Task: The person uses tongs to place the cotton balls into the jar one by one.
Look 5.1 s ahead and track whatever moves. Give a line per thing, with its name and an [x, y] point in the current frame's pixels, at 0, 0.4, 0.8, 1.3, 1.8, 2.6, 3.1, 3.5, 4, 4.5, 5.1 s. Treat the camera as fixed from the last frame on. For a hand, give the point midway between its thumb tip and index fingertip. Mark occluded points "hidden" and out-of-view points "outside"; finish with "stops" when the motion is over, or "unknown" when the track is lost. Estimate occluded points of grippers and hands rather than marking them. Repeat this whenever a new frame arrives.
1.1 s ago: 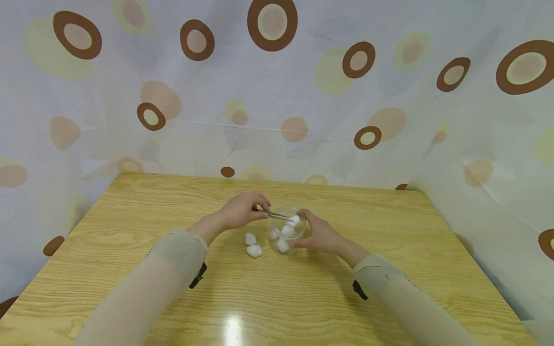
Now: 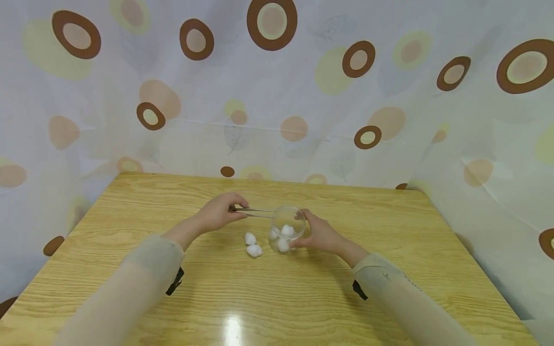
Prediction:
metal tweezers (tongs): [245, 210] [231, 214] [223, 220] [222, 228] [224, 233] [221, 226] [221, 217] [224, 212] [229, 205] [244, 203] [263, 207]
white cotton ball: [250, 238] [250, 238] [250, 238] [250, 238] [250, 240] [247, 231] [248, 220] [251, 214] [256, 209] [272, 208] [290, 213]
left hand: [256, 212] [245, 215] [238, 220] [237, 228] [237, 233] [232, 226] [232, 218] [234, 213] [239, 207] [254, 205] [272, 208]

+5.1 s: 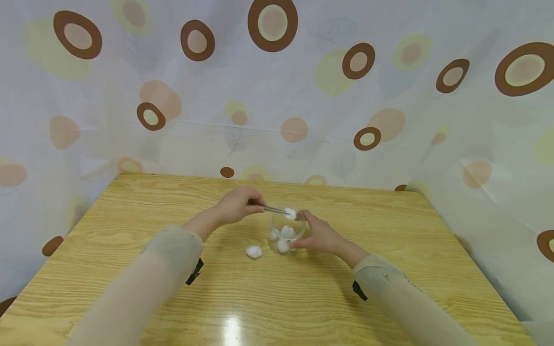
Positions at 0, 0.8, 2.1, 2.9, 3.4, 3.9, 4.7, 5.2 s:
metal tweezers (tongs): [263, 208] [263, 210] [224, 220] [227, 241] [229, 243] [226, 239] [221, 221] [227, 210]
white cotton ball: [254, 252] [254, 252] [254, 252] [254, 252] [255, 251] [253, 246] [250, 226] [257, 215]
left hand: [272, 208] [272, 211] [238, 221] [239, 242] [239, 243] [236, 239] [232, 221] [238, 212]

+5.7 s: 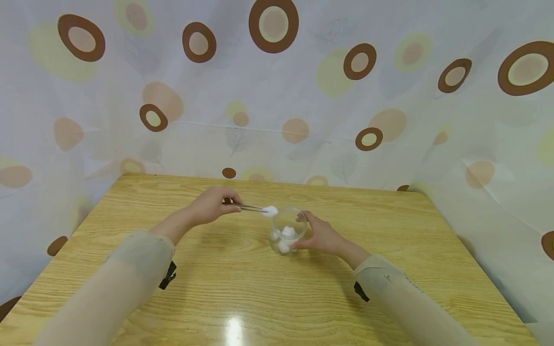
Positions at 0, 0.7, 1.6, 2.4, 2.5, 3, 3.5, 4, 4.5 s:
metal tweezers (tongs): [240, 206] [255, 206] [260, 211] [255, 210] [253, 209] [242, 211] [242, 216] [247, 227] [249, 235]
white cotton ball: [270, 211] [284, 213] [290, 219] hidden hidden hidden hidden hidden hidden
left hand: [250, 208] [264, 209] [270, 212] [267, 212] [266, 212] [256, 210] [254, 209] [255, 224] [257, 221]

